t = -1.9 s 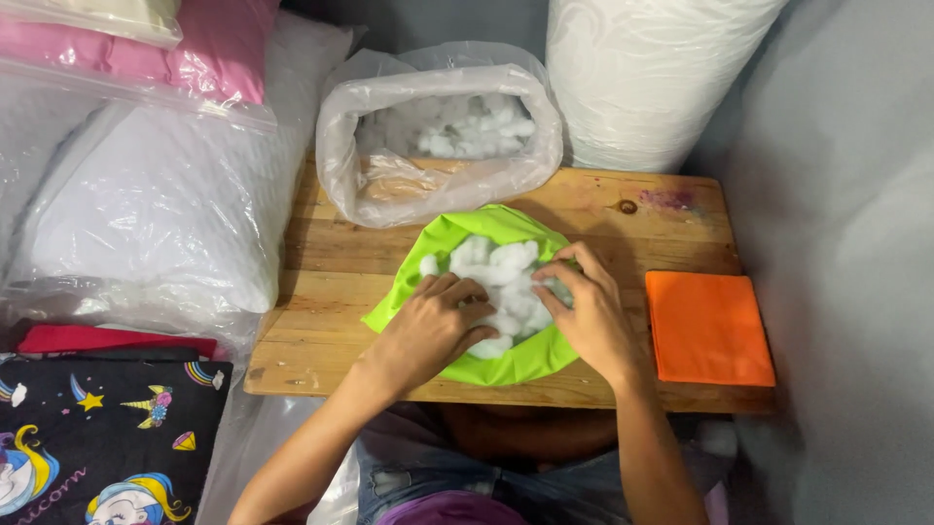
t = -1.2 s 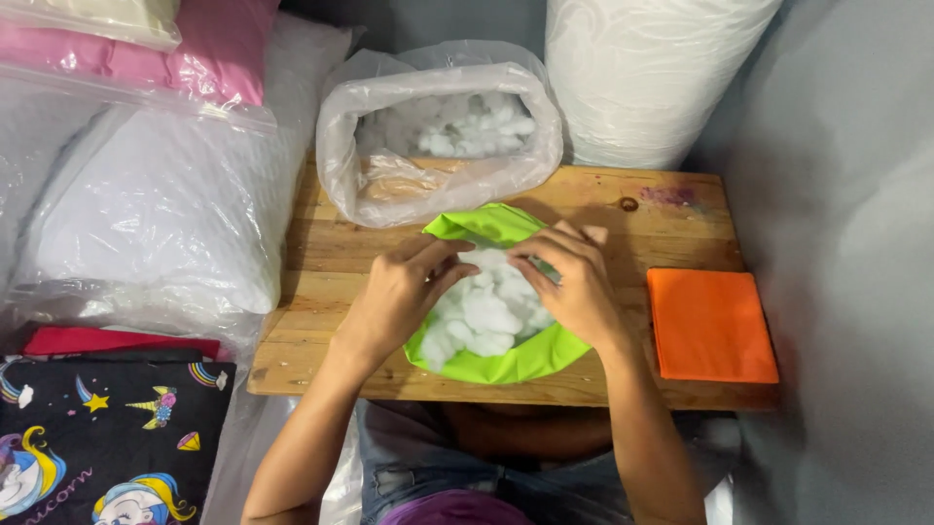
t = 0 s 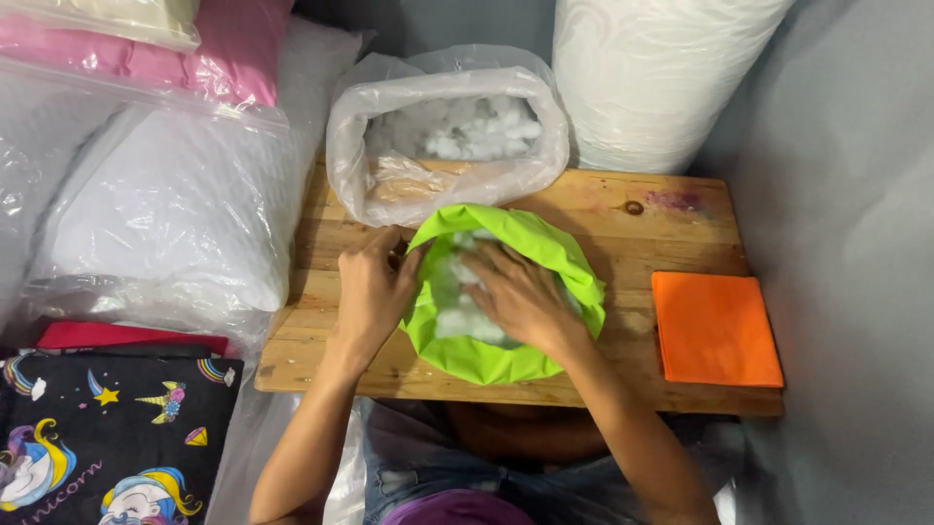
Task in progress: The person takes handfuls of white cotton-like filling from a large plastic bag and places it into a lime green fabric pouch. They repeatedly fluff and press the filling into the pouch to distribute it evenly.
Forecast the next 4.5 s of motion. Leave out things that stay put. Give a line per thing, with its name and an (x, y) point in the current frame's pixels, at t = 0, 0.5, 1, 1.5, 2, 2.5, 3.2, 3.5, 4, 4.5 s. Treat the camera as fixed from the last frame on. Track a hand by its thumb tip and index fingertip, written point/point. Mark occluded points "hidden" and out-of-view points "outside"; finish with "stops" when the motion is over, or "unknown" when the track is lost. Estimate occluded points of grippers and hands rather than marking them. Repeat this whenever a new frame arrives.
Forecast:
left hand: (424, 244)/(413, 251) (427, 242)/(414, 247) (441, 242)/(426, 248) (428, 238)/(424, 232) (453, 307)/(454, 260) (441, 298)/(448, 284) (440, 274)/(440, 275) (393, 233)/(401, 227) (469, 293)/(461, 270) (474, 282)/(466, 268)
right hand: (469, 289)/(457, 259) (478, 311)/(470, 260) (432, 280)/(428, 267) (512, 267)/(496, 252) (483, 292)/(471, 257) (488, 294)/(476, 286) (494, 290)/(491, 290) (559, 283)/(555, 275) (501, 327)/(490, 321) (493, 279)/(484, 260)

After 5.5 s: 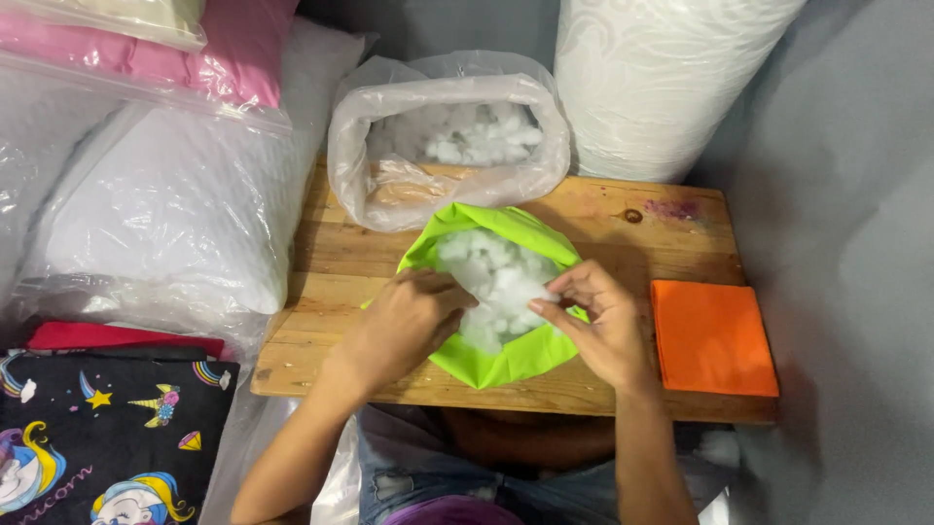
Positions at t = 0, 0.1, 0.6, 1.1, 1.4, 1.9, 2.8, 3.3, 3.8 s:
left hand: (460, 309)/(466, 311) (450, 313)/(456, 324) (432, 306)/(402, 234) (403, 300)/(394, 244) (410, 293)/(359, 240) (469, 351)/(477, 379) stops
right hand: (537, 308)/(551, 288) (508, 314)/(517, 302) (464, 328)/(459, 325) (553, 330)/(553, 295) (552, 303)/(546, 296) (513, 342)/(509, 337) (523, 310)/(512, 284) (546, 331)/(533, 344) (554, 326)/(511, 338)

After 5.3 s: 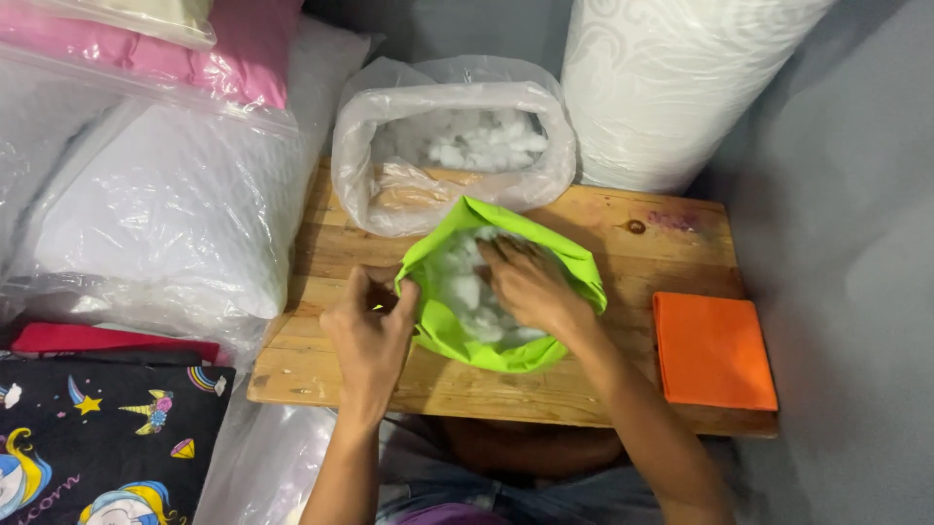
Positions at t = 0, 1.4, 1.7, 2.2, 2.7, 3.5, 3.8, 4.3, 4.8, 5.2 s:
right hand: (491, 276)/(479, 245) (454, 317)/(455, 316) (458, 315)/(444, 300) (493, 337)/(457, 283) (524, 320)/(490, 302) (480, 329)/(450, 308) (460, 324)/(446, 318) (445, 317)/(444, 286) (475, 308)/(456, 292) (501, 327)/(463, 296)

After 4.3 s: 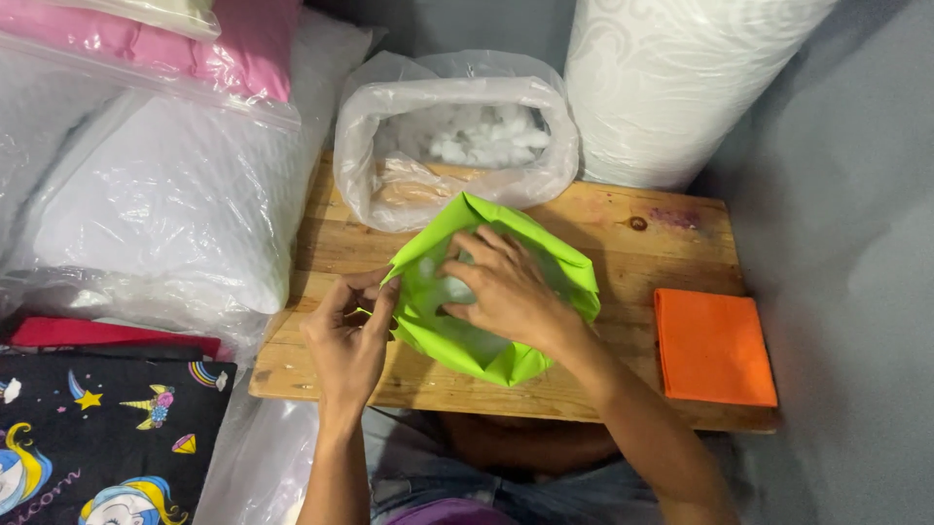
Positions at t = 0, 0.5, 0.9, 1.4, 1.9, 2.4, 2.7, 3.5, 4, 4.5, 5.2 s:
right hand: (447, 312)/(446, 280) (477, 303)/(457, 286) (503, 321)/(464, 290) (518, 331)/(474, 274) (539, 292)/(499, 269) (467, 313)/(446, 283) (474, 303)/(456, 293) (420, 286)/(409, 280) (496, 309)/(452, 266) (502, 301)/(469, 261) (619, 317)/(604, 292)

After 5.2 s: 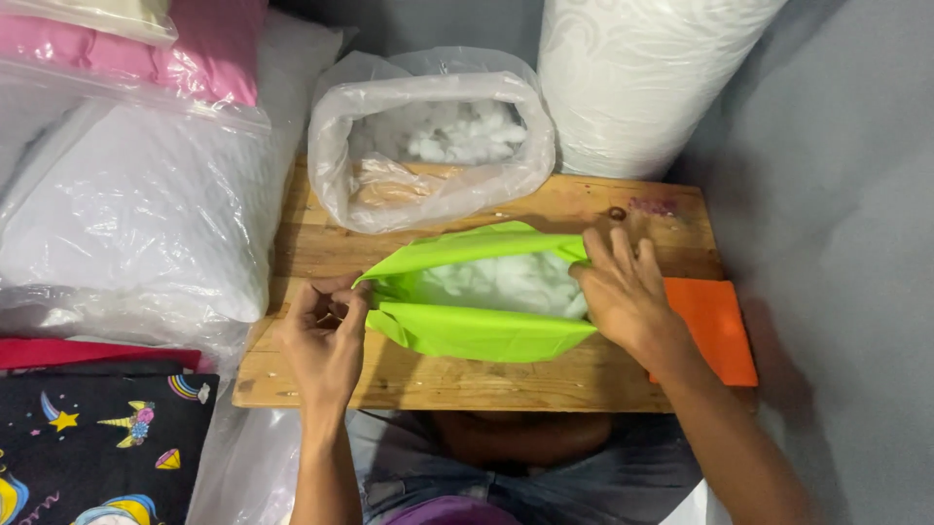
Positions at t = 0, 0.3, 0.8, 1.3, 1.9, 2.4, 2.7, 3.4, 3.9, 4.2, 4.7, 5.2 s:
lime green fabric pouch: (482, 292) (483, 295) (481, 296) (481, 303) (488, 300) (485, 286) (479, 287) (474, 268) (473, 275) (471, 277) (473, 292) (479, 296)
left hand: (360, 290)/(354, 280) (364, 293)/(359, 284) (367, 299)/(362, 289) (363, 293)/(356, 285) (374, 303)/(368, 298) (371, 241)/(360, 251) (409, 266)/(376, 229) (398, 198)/(400, 214) (440, 212)/(426, 215) (422, 191)/(413, 204) (422, 235)/(397, 219) (386, 295)/(365, 260)
right hand: (599, 307)/(583, 284) (571, 328)/(550, 310) (533, 309)/(521, 319) (528, 351)/(530, 359) (590, 319)/(584, 306) (599, 302)/(575, 233) (581, 291)/(554, 239) (548, 207)/(527, 195) (514, 207)/(515, 193) (518, 187)/(514, 184) (518, 239)/(519, 196) (570, 309)/(552, 243)

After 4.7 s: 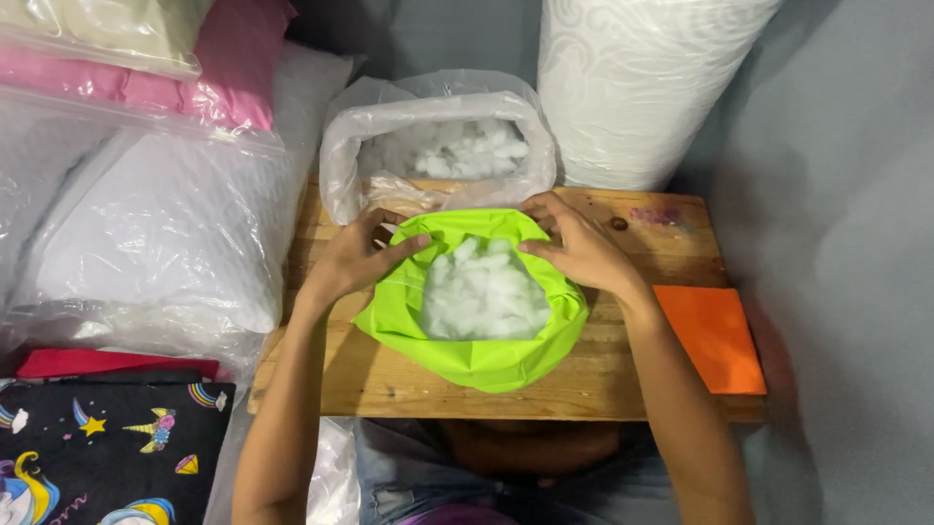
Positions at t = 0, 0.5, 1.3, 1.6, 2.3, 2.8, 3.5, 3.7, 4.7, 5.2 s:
handful of white filling: hidden hidden hidden hidden (448, 153) (460, 169) (483, 129) (507, 142) (586, 254) (544, 261)
left hand: (425, 245)/(403, 231) (393, 303)/(373, 270) (423, 198)/(422, 194) (423, 199)/(421, 193) (424, 198)/(422, 192) (428, 195)/(426, 190) (421, 186)/(425, 179) (407, 159)/(420, 164) (438, 312)/(445, 291) (486, 332)/(445, 242)
right hand: (518, 247)/(519, 207) (569, 314)/(551, 251) (477, 180)/(473, 156) (484, 194)/(477, 183) (424, 172)/(452, 141) (469, 178)/(455, 165) (498, 141)/(492, 114) (531, 150)/(527, 126) (606, 278)/(620, 233) (558, 280)/(560, 239)

